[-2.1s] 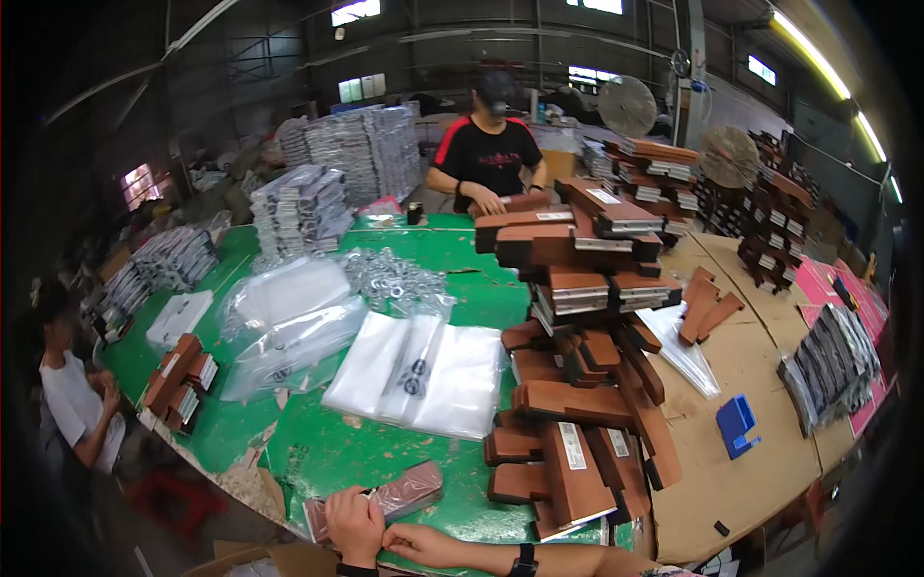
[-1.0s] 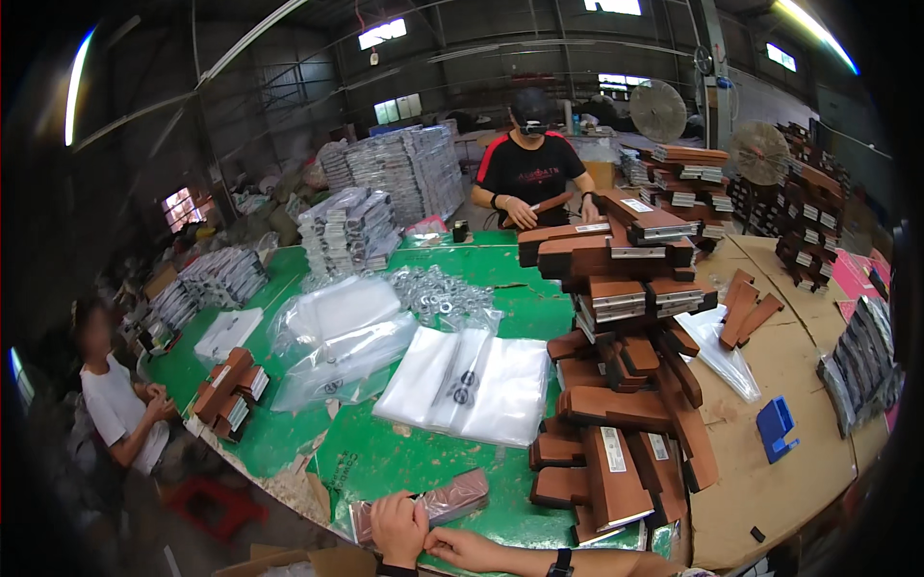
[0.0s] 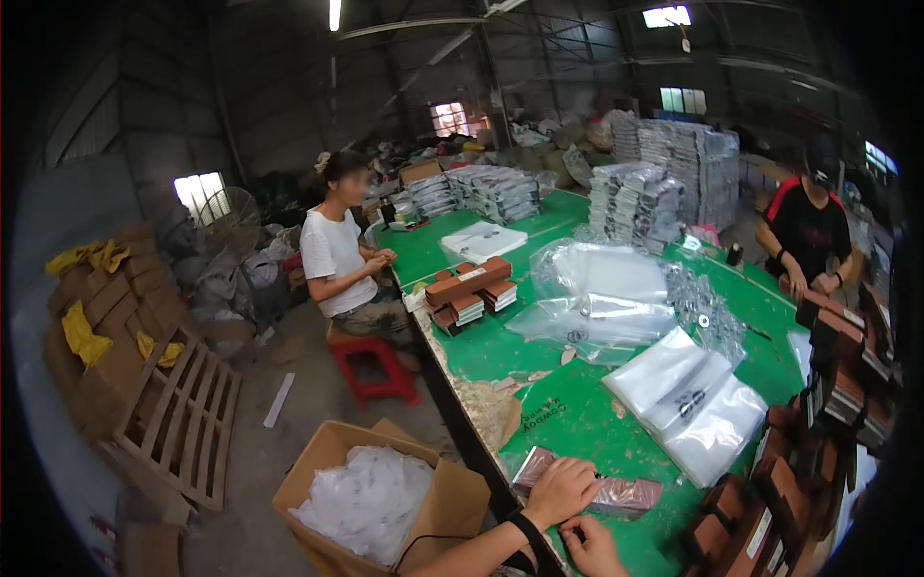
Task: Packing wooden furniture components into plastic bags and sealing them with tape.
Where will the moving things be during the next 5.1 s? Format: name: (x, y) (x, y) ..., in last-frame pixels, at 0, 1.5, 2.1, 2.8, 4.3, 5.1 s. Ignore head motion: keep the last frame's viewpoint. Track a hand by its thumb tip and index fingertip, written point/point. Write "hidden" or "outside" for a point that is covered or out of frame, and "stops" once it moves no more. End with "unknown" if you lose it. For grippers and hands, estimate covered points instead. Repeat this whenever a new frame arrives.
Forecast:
left hand: (598, 484)/(588, 481) (599, 483)/(594, 477) (599, 488)/(594, 484) (593, 479)/(587, 476) (581, 480)/(576, 474) (580, 481)/(568, 479)
right hand: (565, 531)/(566, 528) (565, 539)/(566, 533) (562, 538)/(563, 533) outside/(556, 563) unknown

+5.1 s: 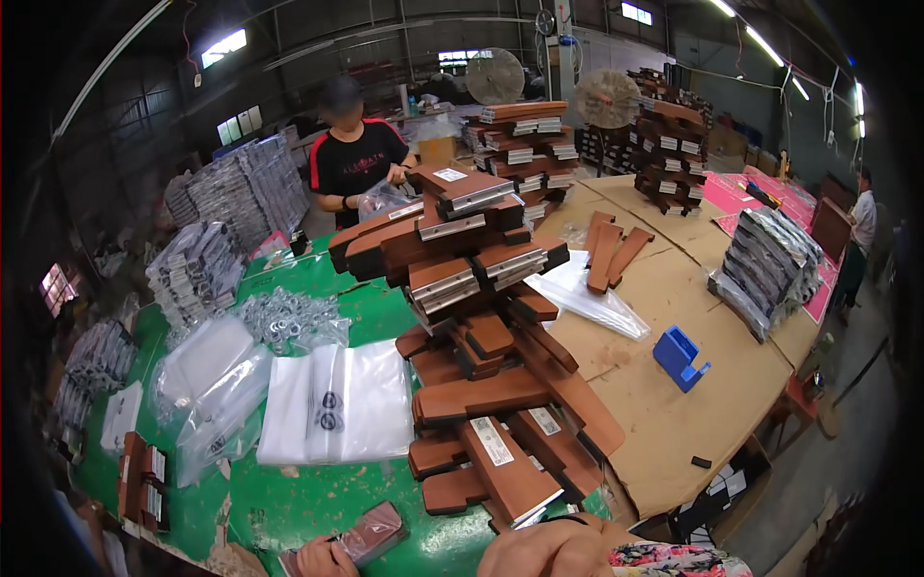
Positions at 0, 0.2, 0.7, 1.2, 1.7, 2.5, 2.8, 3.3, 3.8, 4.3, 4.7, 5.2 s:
wooden component in clear plastic bag: (351, 544) (348, 544) (348, 545) (351, 544) (359, 538) (332, 556) (361, 542) (367, 543) (373, 544) (379, 544) (348, 556) (354, 550)
roll of yellowish clear tape: hidden hidden hidden hidden hidden (134, 573) (134, 573) (147, 561) outside (167, 544) outside outside
left hand: (336, 545)/(331, 550) (337, 543)/(332, 551) (332, 544)/(330, 545) (335, 543)/(332, 546) (347, 540)/(344, 540) (367, 526)/(352, 520) (389, 537)/(385, 533) (415, 540)/(415, 530) (408, 547)/(408, 527) (393, 545)/(385, 534) (356, 548)/(348, 536) (333, 544)/(329, 539)
right hand: outside outside outside outside outside outside (168, 550)/(154, 520) (156, 562)/(149, 553) (153, 552)/(154, 557) (188, 499)/(190, 499) (346, 559)/(346, 556) outside

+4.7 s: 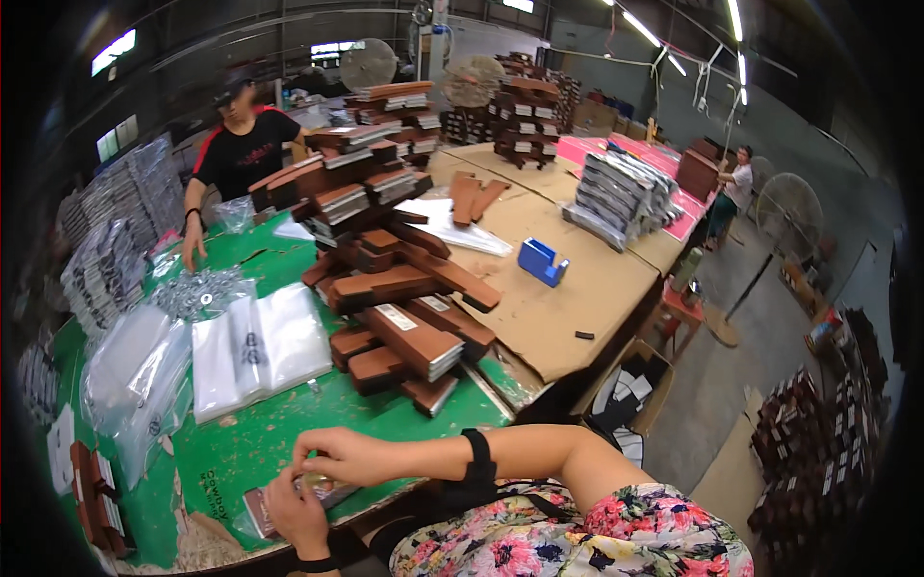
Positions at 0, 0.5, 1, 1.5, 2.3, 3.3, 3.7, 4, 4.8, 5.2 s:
wooden component in clear plastic bag: (300, 496) (303, 490) (308, 493) (311, 488) (319, 488) (318, 488) (320, 487) (318, 487) stops
roll of yellowish clear tape: (300, 480) (364, 467) (416, 453) (308, 441) (281, 471) (280, 463) (288, 469) stops
left hand: (304, 484)/(294, 473) (283, 487)/(278, 484) (291, 488)/(289, 489) (303, 480)/(291, 473) (311, 468)/(291, 462) (310, 463)/(293, 468) (307, 473)/(292, 466) (306, 476)/(292, 462) stops
right hand: (299, 469)/(297, 468) (371, 480)/(368, 483) (397, 472)/(391, 476) (313, 430)/(305, 431) (308, 453)/(288, 448) (322, 433)/(303, 413) (320, 430)/(307, 425) (320, 452)/(304, 451) (325, 468)/(304, 459) (326, 482)/(296, 457)

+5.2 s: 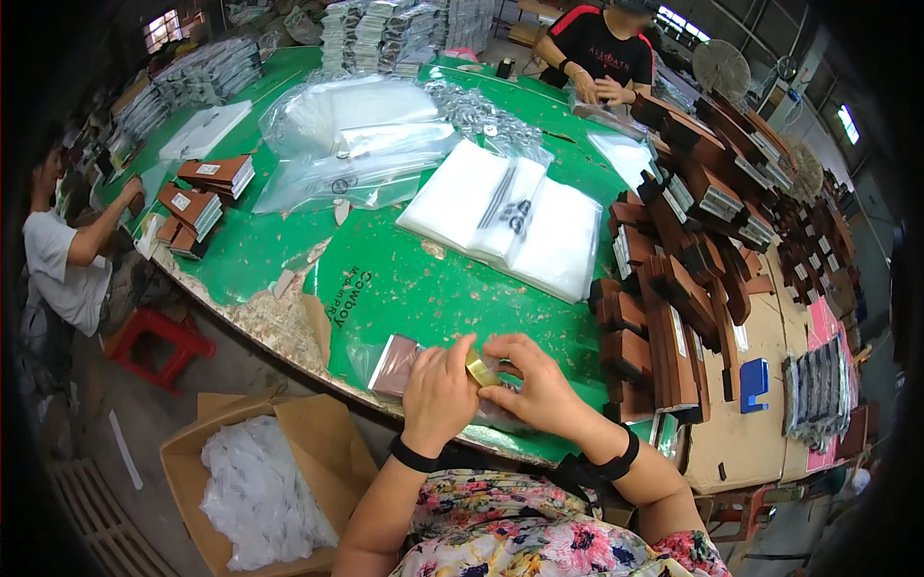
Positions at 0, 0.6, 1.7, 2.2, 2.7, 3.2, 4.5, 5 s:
wooden component in clear plastic bag: (462, 385) (461, 381) (465, 383) (462, 384) (451, 390) (439, 381) (406, 379) (418, 379)
roll of yellowish clear tape: (481, 371) (486, 367) (489, 366) (490, 366) (598, 391) (787, 387) (762, 375) (765, 378)
left hand: (474, 370)/(470, 338) (504, 386)/(478, 331) (506, 383)/(477, 328) (494, 387)/(477, 331) (481, 385)/(451, 323) (437, 369)/(427, 318) (397, 355)/(393, 314) (416, 356)/(407, 321)
right hand: (485, 392)/(485, 348) (494, 381)/(489, 346) (500, 362)/(490, 352) (488, 385)/(492, 356) (575, 412)/(583, 372) (774, 390)/(780, 387) (746, 383)/(750, 384) (752, 390)/(754, 389)

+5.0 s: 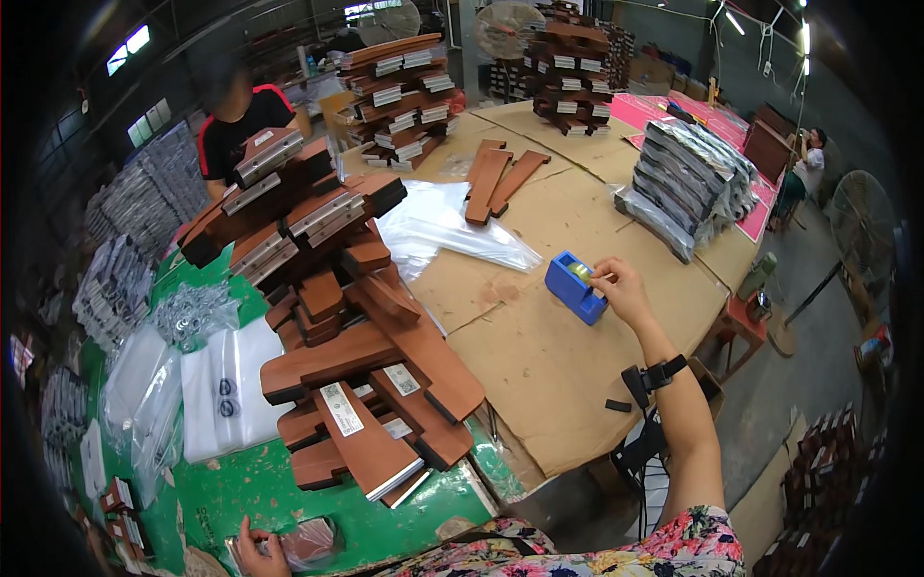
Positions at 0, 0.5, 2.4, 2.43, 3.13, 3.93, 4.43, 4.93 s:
left hand: (270, 534)/(243, 519) (266, 533)/(242, 517) (265, 531)/(244, 518) (264, 532)/(243, 518) (266, 531)/(246, 519) (261, 535)/(246, 521) (282, 527)/(267, 513) (307, 530)/(287, 519)
right hand: (593, 281)/(595, 277) (601, 284)/(599, 260) (616, 307)/(615, 306) (615, 309)/(614, 306) (617, 299)/(620, 308) (619, 313)/(622, 320) (629, 360)/(633, 363) (318, 546)/(323, 544)

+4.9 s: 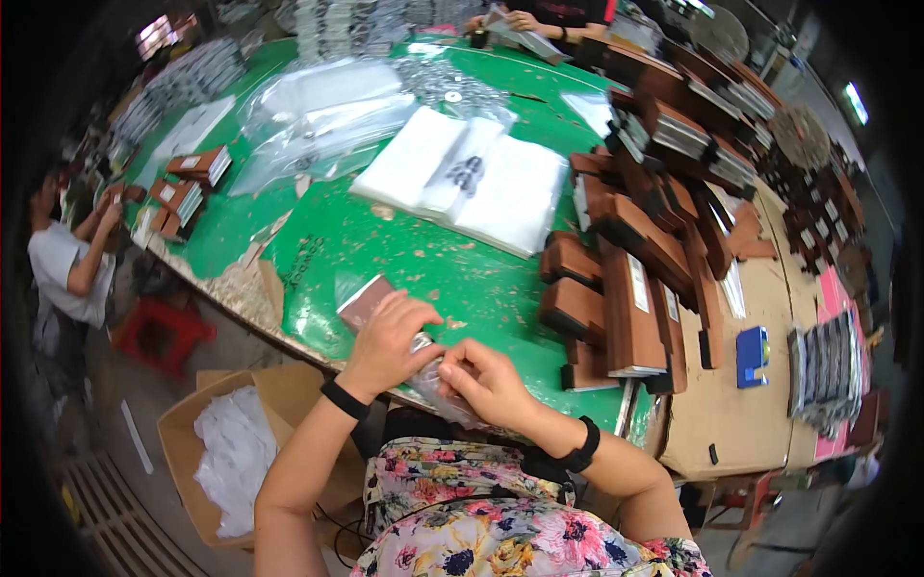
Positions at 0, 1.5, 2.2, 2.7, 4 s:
wooden component in clear plastic bag: (416, 355) (383, 373) (391, 377) (386, 370) (395, 400)
left hand: (439, 347)/(434, 322) (398, 382)/(391, 383) (403, 371)/(385, 375) (403, 362)/(394, 351) (423, 419)/(398, 401)
right hand: (446, 370)/(447, 371) (457, 359)/(463, 355) (443, 386)/(458, 377) (417, 387)/(425, 370) (423, 397)/(423, 376)

